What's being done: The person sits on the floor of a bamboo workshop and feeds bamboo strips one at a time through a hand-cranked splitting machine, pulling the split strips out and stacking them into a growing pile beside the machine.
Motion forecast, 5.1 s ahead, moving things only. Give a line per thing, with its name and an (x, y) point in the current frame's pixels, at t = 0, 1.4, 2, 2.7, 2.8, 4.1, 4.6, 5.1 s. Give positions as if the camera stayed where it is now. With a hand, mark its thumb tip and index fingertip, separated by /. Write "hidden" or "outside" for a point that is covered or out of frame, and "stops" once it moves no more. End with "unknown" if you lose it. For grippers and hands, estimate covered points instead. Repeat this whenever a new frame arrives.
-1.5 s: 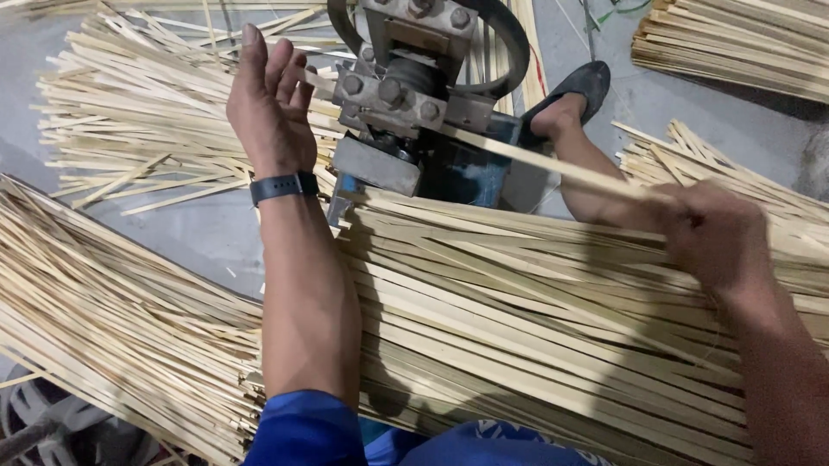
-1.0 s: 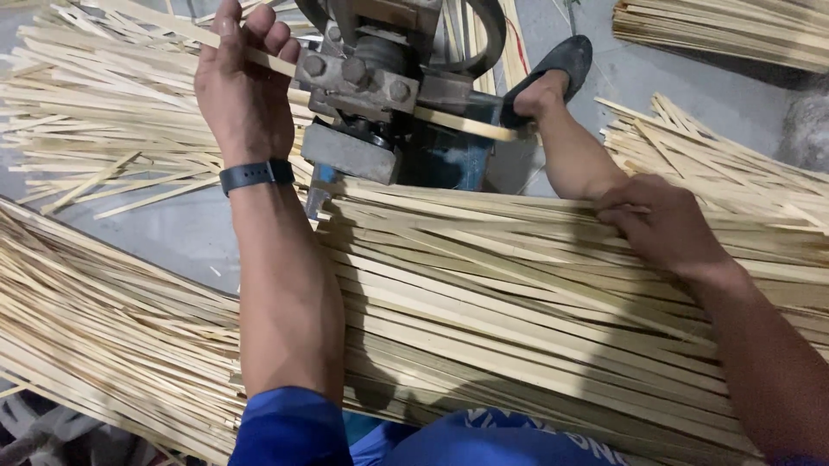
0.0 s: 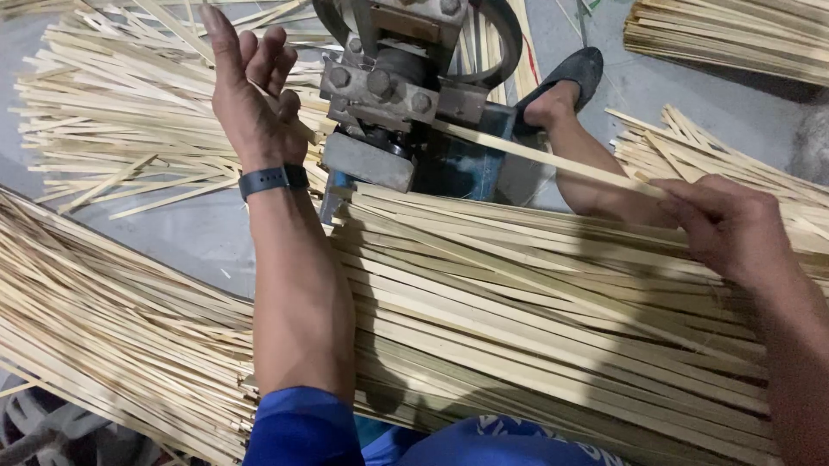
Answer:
bunch of split bamboo strips: (194, 45) (166, 52) (188, 41) (185, 39) (187, 39) (204, 60) (222, 53) (192, 61)
bamboo strip: hidden (648, 192) (608, 186) hidden hidden hidden hidden hidden
bamboo strip: hidden hidden hidden (594, 172) (564, 155) hidden hidden hidden
bamboo strip: hidden hidden hidden hidden hidden (579, 162) (340, 73) hidden
left hand: (203, 16)/(249, 28) (174, 34)/(222, 40) (215, 29)/(257, 44) (216, 31)/(260, 43) (218, 32)/(261, 44) (244, 34)/(267, 55) (235, 33)/(263, 43) (198, 46)/(233, 44)
right hand: (672, 210)/(662, 187) (755, 231)/(751, 247) (619, 209)/(630, 191) (605, 194)/(622, 187) (576, 180)/(586, 180) (590, 172)/(593, 167) (601, 229)/(598, 216) (688, 186)/(691, 177)

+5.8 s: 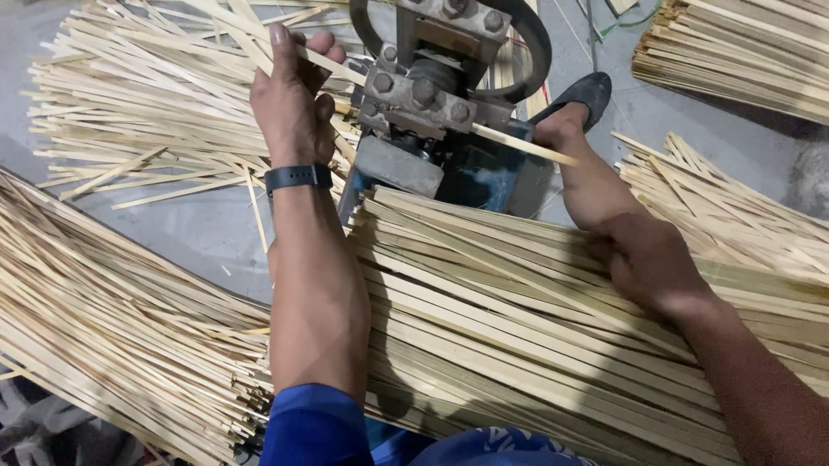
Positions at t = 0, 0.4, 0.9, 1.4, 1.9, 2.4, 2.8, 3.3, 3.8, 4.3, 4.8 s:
bunch of split bamboo strips: (256, 52) (230, 48) (227, 51) (233, 49) (223, 36) (241, 48) (239, 42) (243, 44) (177, 52) (238, 49) (253, 48)
bamboo strip: (343, 71) (193, 31) hidden hidden hidden hidden hidden hidden hidden hidden hidden
bamboo strip: hidden (610, 229) (592, 190) (343, 81) (188, 36) hidden hidden hidden hidden hidden hidden
bamboo strip: hidden hidden hidden hidden hidden (625, 183) (534, 153) (243, 28) hidden hidden hidden
bamboo strip: hidden hidden hidden hidden hidden hidden hidden hidden hidden (645, 200) (457, 139)
left hand: (273, 25)/(301, 41) (245, 30)/(274, 43) (247, 29)/(275, 54) (281, 35)/(298, 57) (251, 30)/(282, 46) (253, 15)/(277, 41) (261, 19)/(293, 37) (255, 22)/(285, 30) (192, 39)/(230, 50) (266, 25)/(280, 45) (263, 25)/(290, 44)
right hand: (613, 251)/(597, 234) (662, 249)/(659, 236) (602, 201)/(602, 197) (617, 241)/(614, 231) (619, 261)/(616, 246) (683, 213)/(687, 223) (649, 216)/(647, 183) (632, 253)/(628, 239) (693, 257)/(695, 266) (724, 241)/(713, 236) (588, 284)/(589, 278)

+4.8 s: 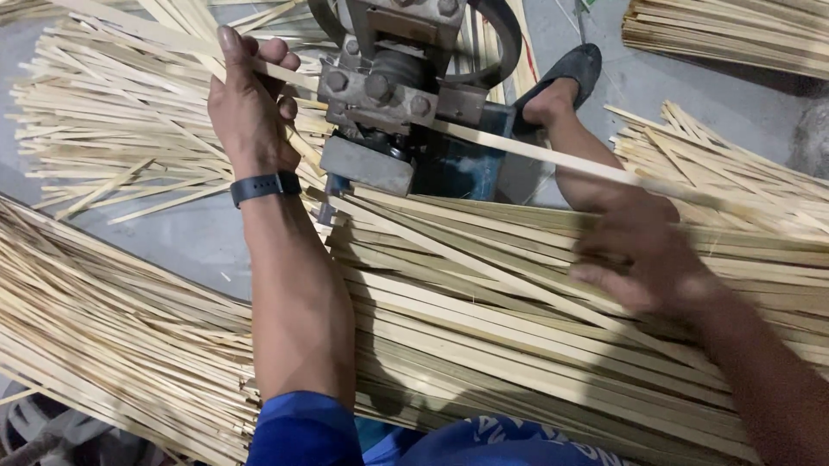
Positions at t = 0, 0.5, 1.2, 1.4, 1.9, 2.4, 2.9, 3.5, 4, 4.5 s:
bunch of split bamboo strips: (214, 54) (222, 62) (209, 62) (217, 56) (226, 58) (179, 65) (196, 64) (215, 57) (214, 61) (204, 57)
bamboo strip: (434, 124) (186, 43) hidden hidden hidden hidden hidden hidden hidden hidden
bamboo strip: hidden hidden (614, 175) (457, 123) (208, 31) hidden hidden hidden hidden hidden
yellowish bamboo strip: hidden hidden hidden hidden hidden (614, 254) (655, 180) (606, 170) (322, 83) (149, 37)
left hand: (219, 30)/(252, 47) (230, 31)/(255, 49) (234, 36)/(245, 49) (234, 31)/(259, 54) (244, 31)/(261, 43) (188, 48)/(226, 55) (214, 37)/(242, 58) (248, 35)/(256, 51) (238, 36)/(257, 55) (226, 35)/(246, 48)
right hand: (580, 260)/(580, 253) (620, 276)/(628, 261) (632, 201)/(625, 177) (570, 251)/(573, 221) (609, 259)/(612, 227) (703, 230)/(693, 236) (710, 201)/(704, 197) (622, 201)/(620, 178) (606, 229)/(590, 208) (658, 237)/(667, 221)

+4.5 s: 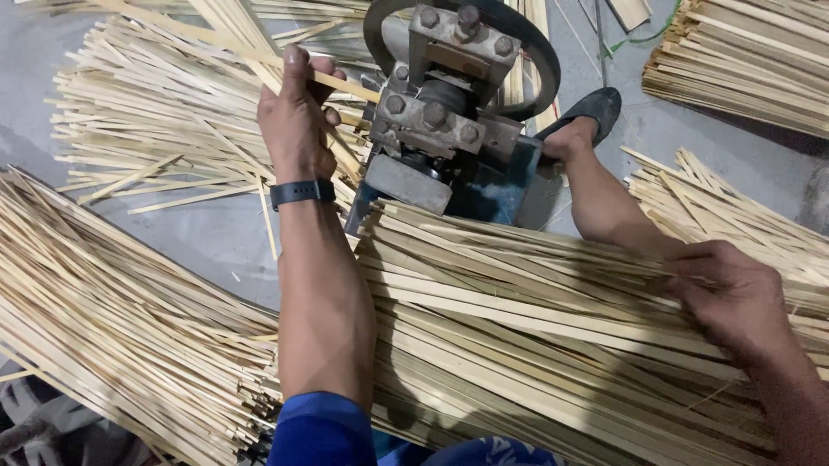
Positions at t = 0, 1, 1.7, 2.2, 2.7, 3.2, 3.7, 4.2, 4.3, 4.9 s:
bunch of split bamboo strips: (266, 65) (268, 59) (280, 63) (259, 64) (277, 67) (236, 65) (271, 64) (265, 68) (246, 68) (259, 66)
bamboo strip: (635, 260) (554, 180) (219, 35) hidden hidden hidden hidden hidden hidden hidden
bamboo strip: hidden hidden (664, 215) (517, 162) (238, 38) hidden hidden hidden hidden hidden
bamboo strip: hidden hidden hidden hidden hidden (667, 225) (441, 129) (249, 51) (227, 58) hidden
left hand: (290, 48)/(304, 60) (304, 50)/(308, 71) (303, 55)/(321, 69) (292, 41)/(296, 58) (303, 45)/(309, 60) (257, 48)/(285, 62) (305, 45)/(313, 57) (290, 49)/(303, 56) (266, 50)/(291, 55) (294, 50)/(301, 64)
right hand: (672, 281)/(681, 267) (630, 235)/(636, 217) (693, 235)/(689, 219) (593, 246)/(596, 236) (659, 259)/(654, 246) (711, 239)/(708, 239) (587, 265)/(578, 253) (628, 266)/(630, 255) (651, 271)/(653, 260) (707, 250)/(700, 254)

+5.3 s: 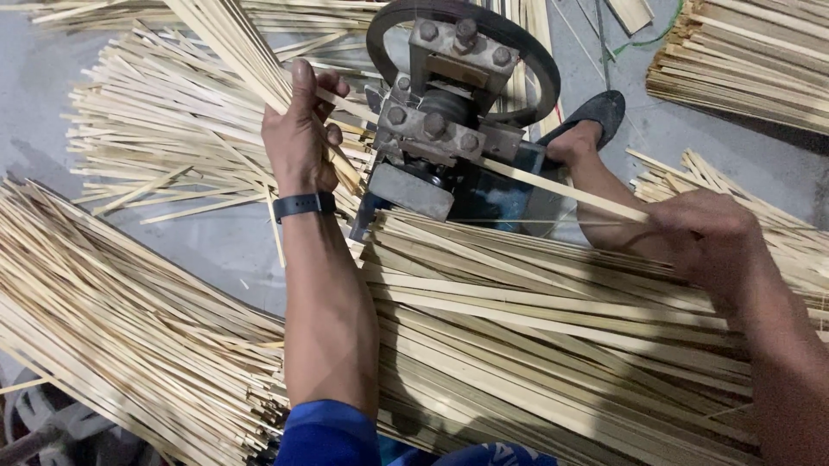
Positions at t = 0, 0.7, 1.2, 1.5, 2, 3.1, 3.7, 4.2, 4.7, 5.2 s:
bunch of split bamboo strips: (266, 75) (269, 76) (257, 72) (274, 73) (269, 69) (268, 66) (207, 76) (266, 70) (233, 68) (253, 74)
bamboo strip: (576, 195) (237, 55) hidden hidden hidden hidden hidden hidden hidden hidden
bamboo strip: hidden (674, 221) (614, 202) (485, 148) (237, 46) hidden hidden hidden hidden hidden
bamboo strip: hidden hidden hidden hidden hidden (603, 234) (625, 214) (371, 114) (188, 56) hidden
bamboo strip: hidden hidden hidden hidden hidden hidden hidden hidden (662, 217) (474, 153)
left hand: (297, 61)/(302, 72) (289, 62)/(308, 75) (296, 55)/(303, 67) (305, 54)/(313, 68) (294, 53)/(307, 68) (298, 52)/(307, 72) (244, 67)/(271, 84) (293, 52)/(302, 70) (260, 59)/(282, 76) (286, 52)/(294, 64)
right hand: (647, 212)/(642, 211) (717, 220)/(710, 219) (619, 212)/(625, 217) (602, 256)/(590, 227) (626, 271)/(624, 255) (607, 237)/(604, 235) (646, 226)/(647, 209) (603, 249)/(591, 243) (667, 238)/(679, 228) (579, 271)/(577, 259)

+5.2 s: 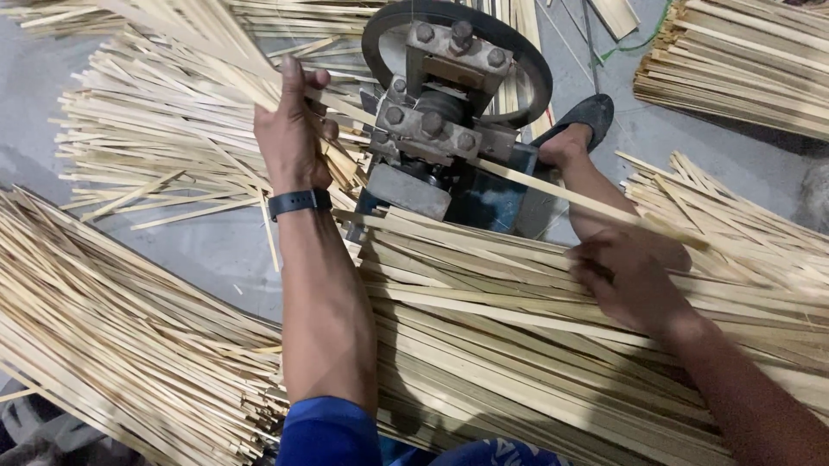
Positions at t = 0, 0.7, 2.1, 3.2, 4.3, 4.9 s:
bunch of split bamboo strips: (253, 78) (224, 74) (250, 72) (262, 76) stops
bamboo strip: (473, 160) (168, 63) hidden hidden hidden hidden
bamboo strip: hidden hidden (621, 259) (343, 102) hidden hidden
bamboo strip: hidden hidden hidden (597, 258) (643, 231) (220, 51)
left hand: (287, 56)/(294, 68) (253, 62)/(279, 77) (278, 64)/(292, 73) (307, 67)/(315, 84) (320, 79)/(306, 81) (304, 70)/(303, 76)
right hand: (574, 279)/(572, 266) (710, 243)/(698, 253) (661, 266)/(650, 256) (610, 272)/(617, 261) (685, 256)/(683, 239) (655, 273)/(649, 255)

